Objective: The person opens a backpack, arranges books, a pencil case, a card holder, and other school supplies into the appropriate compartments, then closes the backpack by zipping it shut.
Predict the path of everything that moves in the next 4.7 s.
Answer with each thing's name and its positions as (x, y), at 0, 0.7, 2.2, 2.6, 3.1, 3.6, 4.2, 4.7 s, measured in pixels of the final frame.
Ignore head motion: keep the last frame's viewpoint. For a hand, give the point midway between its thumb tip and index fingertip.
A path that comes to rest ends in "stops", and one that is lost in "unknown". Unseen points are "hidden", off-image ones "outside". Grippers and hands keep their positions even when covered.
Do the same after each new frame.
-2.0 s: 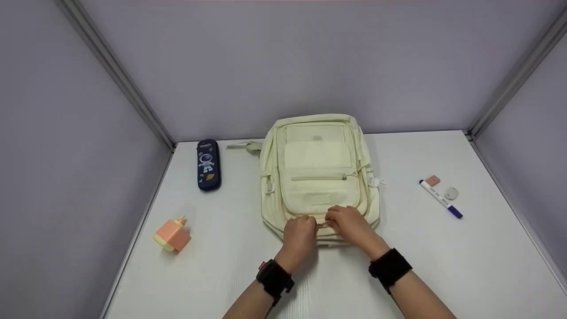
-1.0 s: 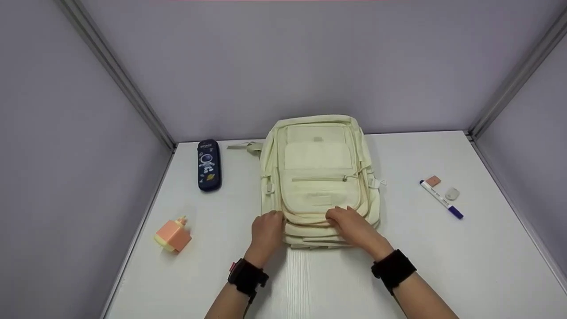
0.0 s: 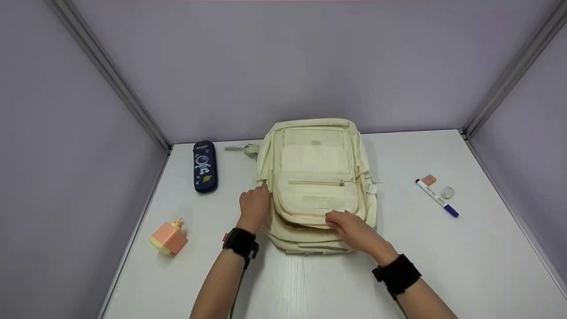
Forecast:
cream backpack: (316, 185) (316, 186) (316, 186) (316, 185) (315, 186) (312, 191) (311, 198) (312, 199)
left hand: (263, 194) (263, 179) (287, 207) (309, 218) (305, 212) (299, 206) (297, 187) (284, 177)
right hand: (327, 226) (327, 226) (325, 223) (324, 223) (331, 221) (344, 210) (345, 188) (344, 169)

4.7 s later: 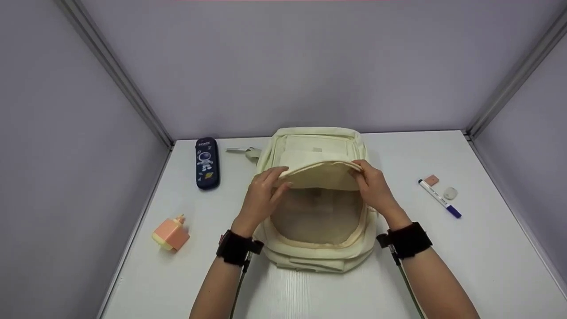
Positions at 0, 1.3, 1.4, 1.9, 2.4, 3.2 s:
navy astronaut pencil case: (207, 163) (207, 163) (207, 164) (210, 181) (211, 188) (211, 187)
left hand: (288, 175) (219, 185) (219, 185) (225, 201) (221, 200) (217, 201)
right hand: (348, 169) (348, 165) (348, 166) (349, 167) (349, 166) (344, 158)

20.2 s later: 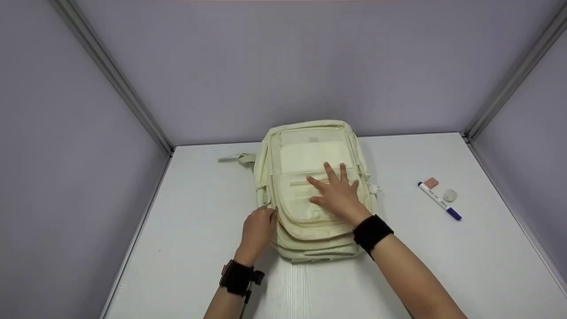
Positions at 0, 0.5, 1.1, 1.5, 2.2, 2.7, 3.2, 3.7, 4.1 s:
left hand: (276, 214) (275, 232) (292, 247) (319, 251) (322, 241) (314, 241) (321, 237) stops

